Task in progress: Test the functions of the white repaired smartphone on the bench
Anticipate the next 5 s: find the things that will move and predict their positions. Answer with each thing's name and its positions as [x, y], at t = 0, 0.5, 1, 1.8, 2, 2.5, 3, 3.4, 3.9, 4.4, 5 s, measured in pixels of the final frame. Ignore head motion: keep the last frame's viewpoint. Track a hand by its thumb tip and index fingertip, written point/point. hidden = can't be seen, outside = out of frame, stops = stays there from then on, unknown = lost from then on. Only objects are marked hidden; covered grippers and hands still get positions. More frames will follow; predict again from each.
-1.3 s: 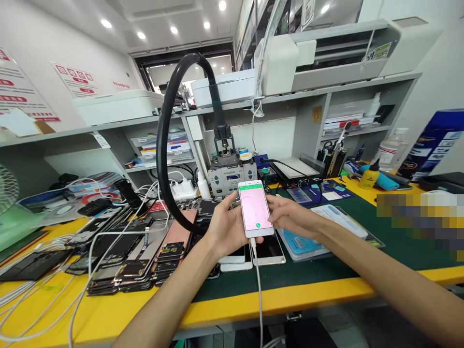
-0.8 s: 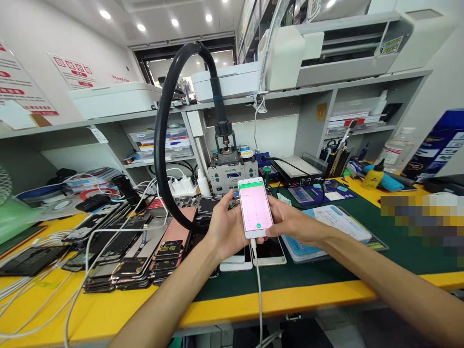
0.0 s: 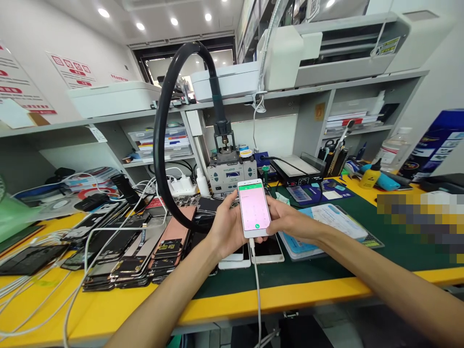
right hand: [264, 233]/[247, 197] [266, 229]/[248, 200] [259, 211]/[251, 201] [259, 210]/[250, 201] [259, 210]/[250, 201] [264, 217]/[251, 203] [261, 198]/[249, 201] [262, 195]/[248, 202] [260, 200]/[253, 204] [261, 203]/[256, 205] [262, 202]/[252, 203]

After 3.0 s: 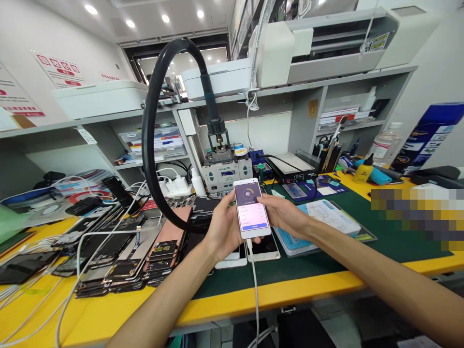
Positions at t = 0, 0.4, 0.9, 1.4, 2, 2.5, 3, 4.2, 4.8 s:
white smartphone with charging cable: [252, 208] [252, 208] [251, 208] [252, 208] [253, 209] [253, 209] [253, 209] [248, 203] [275, 182]
right hand: [257, 197]/[245, 200] [257, 193]/[244, 201] [256, 199]/[249, 202] [256, 201]/[251, 204] [258, 200]/[248, 202] [257, 205]/[247, 201] [256, 204]/[246, 201] [244, 221]/[243, 203] [277, 170]/[261, 179]

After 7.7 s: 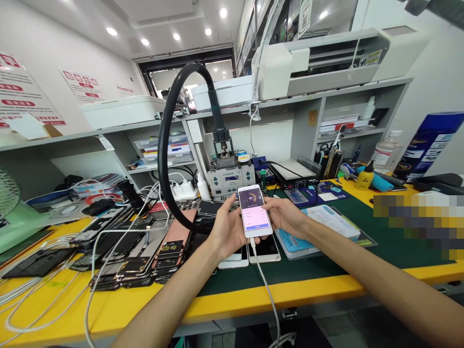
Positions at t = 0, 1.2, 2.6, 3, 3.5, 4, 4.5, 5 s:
white smartphone with charging cable: [254, 211] [256, 212] [254, 211] [262, 220] [252, 212] [247, 208] [247, 207] [257, 215]
left hand: [237, 196]/[258, 202] [245, 200]/[260, 203] [238, 196]/[258, 201] [244, 199]/[267, 210] [234, 196]/[253, 207] [230, 194]/[249, 201] [230, 193]/[250, 201] [239, 197]/[261, 205]
right hand: [261, 208]/[250, 203] [256, 214]/[250, 206] [261, 210]/[247, 204] [262, 207]/[251, 198] [257, 228]/[244, 229] [265, 222]/[252, 225] [270, 211]/[257, 212] [273, 196]/[261, 193]

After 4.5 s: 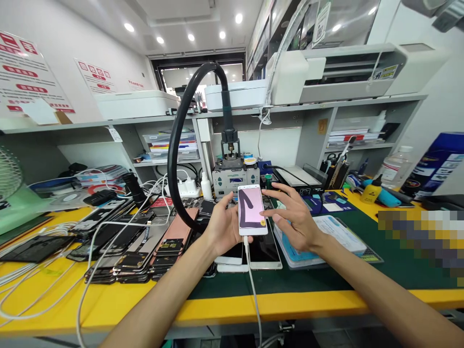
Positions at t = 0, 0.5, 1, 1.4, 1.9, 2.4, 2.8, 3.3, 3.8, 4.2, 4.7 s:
white smartphone with charging cable: [252, 210] [261, 219] [266, 226] [258, 217] [257, 216] [256, 215] [257, 215] [260, 218] [260, 219] [259, 218] [256, 215]
left hand: [235, 194]/[255, 204] [244, 199]/[266, 210] [250, 203]/[274, 219] [242, 198]/[263, 210] [240, 197]/[261, 209] [239, 196]/[260, 206] [239, 195]/[261, 206] [242, 197]/[266, 209] [244, 198]/[267, 210] [243, 198]/[265, 209] [240, 196]/[262, 206]
right hand: [276, 216]/[262, 216] [280, 202]/[267, 197] [273, 209]/[259, 200] [267, 224]/[253, 223] [267, 231]/[253, 232] [276, 227]/[261, 229] [277, 225]/[262, 227] [279, 206]/[263, 199] [273, 208]/[260, 199] [273, 214]/[258, 210] [271, 228]/[255, 227]

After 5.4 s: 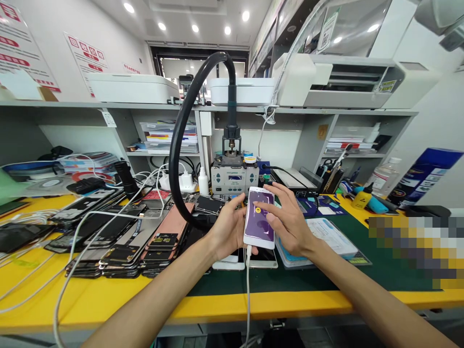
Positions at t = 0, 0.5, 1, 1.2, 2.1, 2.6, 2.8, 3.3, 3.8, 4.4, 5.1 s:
left hand: [246, 196]/[267, 209] [247, 197]/[268, 211] [246, 196]/[267, 210] [247, 197]/[268, 213] [244, 195]/[263, 211] [239, 192]/[261, 204] [237, 191]/[260, 203] [241, 192]/[264, 204] [243, 193]/[266, 208] [244, 194]/[266, 208] [239, 191]/[262, 203]
right hand: [269, 216]/[255, 204] [269, 220]/[255, 211] [270, 221]/[255, 214] [268, 216]/[255, 204] [263, 242]/[249, 240] [272, 235]/[256, 235] [278, 231]/[262, 232] [279, 217]/[263, 215] [279, 207]/[266, 198] [275, 215]/[261, 211] [278, 204]/[274, 194]

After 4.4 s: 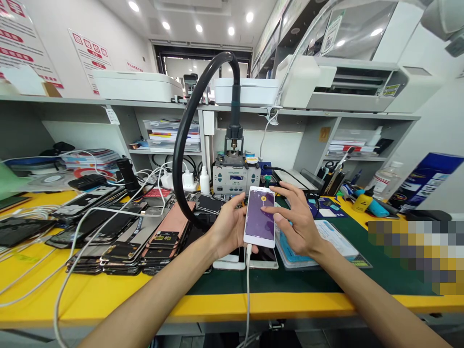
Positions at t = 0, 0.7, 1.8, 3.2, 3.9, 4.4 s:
left hand: [246, 194]/[268, 209] [241, 191]/[264, 204] [246, 194]/[264, 205] [250, 199]/[267, 208] [252, 200]/[267, 208] [254, 201]/[268, 208]
right hand: [277, 215]/[263, 211] [280, 205]/[276, 195] [270, 229]/[256, 203] [269, 232]/[255, 207] [268, 226]/[255, 208] [270, 226]/[256, 208]

